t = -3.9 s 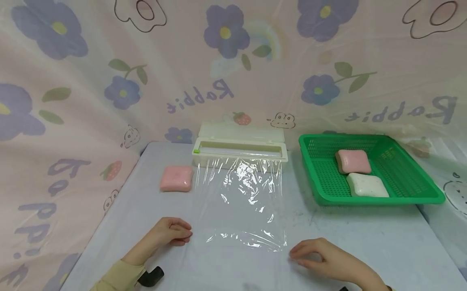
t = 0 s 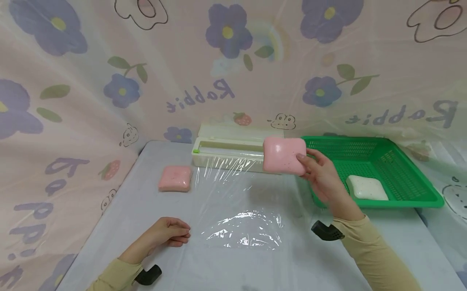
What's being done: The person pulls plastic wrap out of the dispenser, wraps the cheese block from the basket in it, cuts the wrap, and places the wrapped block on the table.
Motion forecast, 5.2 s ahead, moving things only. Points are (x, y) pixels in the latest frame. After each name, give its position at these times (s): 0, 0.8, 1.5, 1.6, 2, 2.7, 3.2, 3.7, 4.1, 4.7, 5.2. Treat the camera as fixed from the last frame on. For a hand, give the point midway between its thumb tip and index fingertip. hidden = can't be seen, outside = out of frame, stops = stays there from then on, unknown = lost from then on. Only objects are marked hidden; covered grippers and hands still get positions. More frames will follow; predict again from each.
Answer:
pink cheese block: (284, 155) (245, 199) (236, 206) stops
right hand: (302, 152) (260, 197) (250, 204) (251, 203) (250, 203) (255, 207) (275, 218) (283, 240) (281, 247) (281, 240) (282, 223)

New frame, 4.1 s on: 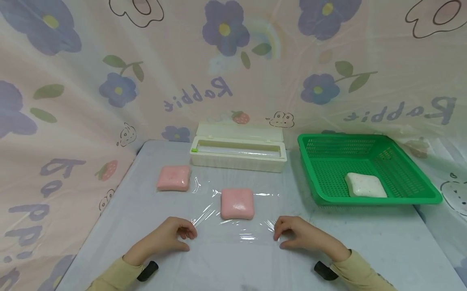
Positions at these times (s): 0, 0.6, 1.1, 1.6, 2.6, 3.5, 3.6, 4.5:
left hand: (193, 246) (192, 238) (191, 220) (195, 203) (195, 208) (230, 213) (231, 214) (230, 204)
right hand: (280, 246) (280, 239) (281, 222) (280, 209) (277, 207) (255, 205) (253, 207) (248, 202)

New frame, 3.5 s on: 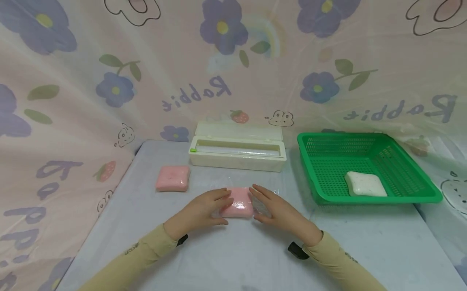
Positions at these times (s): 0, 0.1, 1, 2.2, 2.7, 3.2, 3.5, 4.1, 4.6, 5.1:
pink cheese block: (237, 203) (237, 203) (237, 200) (236, 171) stops
clear plastic wrap sheet: (237, 196) (237, 196) (237, 193) (236, 171) stops
left hand: (230, 214) (230, 215) (230, 204) (227, 162) (209, 167) (201, 166) (201, 165) (201, 167) (190, 155) (192, 149)
right hand: (255, 205) (253, 208) (247, 202) (253, 166) (270, 169) (273, 171) (272, 170) (276, 171) (273, 158) (243, 142)

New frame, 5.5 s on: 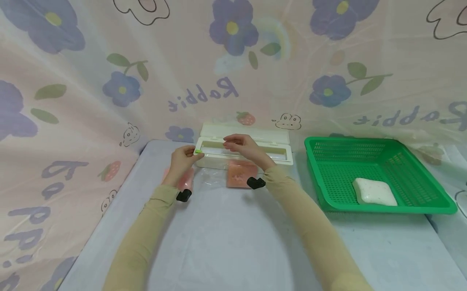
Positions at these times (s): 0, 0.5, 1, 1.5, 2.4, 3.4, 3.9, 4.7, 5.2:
green cutter slider: (198, 151) (198, 151) (197, 151) (197, 151) (202, 153) (207, 153) (208, 153) (211, 154) (225, 155)
right hand: (228, 142) (208, 147) (201, 148) (199, 149) (205, 152) (209, 152) (210, 152) (214, 153) (227, 154)

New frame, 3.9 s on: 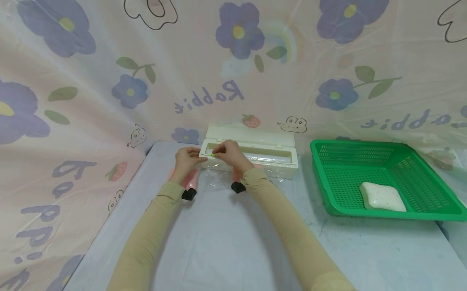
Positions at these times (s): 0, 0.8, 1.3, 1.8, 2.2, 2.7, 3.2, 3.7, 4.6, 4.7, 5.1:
green cutter slider: (213, 154) (217, 156) (230, 157) (244, 159) (247, 159) (250, 160) (274, 162) (289, 164) (294, 164) stops
right hand: (215, 154) (219, 155) (232, 156) (246, 159) (250, 159) (256, 160) (276, 162) (293, 164) (299, 164) (299, 162) (296, 173)

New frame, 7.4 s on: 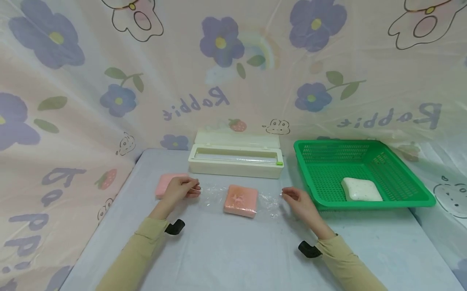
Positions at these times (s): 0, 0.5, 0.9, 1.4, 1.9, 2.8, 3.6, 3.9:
clear plastic wrap sheet: (241, 200) (241, 200) (242, 202) (240, 210) (240, 211) (241, 208) (241, 203) (241, 202)
left hand: (200, 184) (218, 200) (228, 205) (225, 195) (228, 193) stops
right hand: (284, 193) (260, 177) (255, 184) (257, 210) (257, 228) (239, 239) (243, 206) (239, 213)

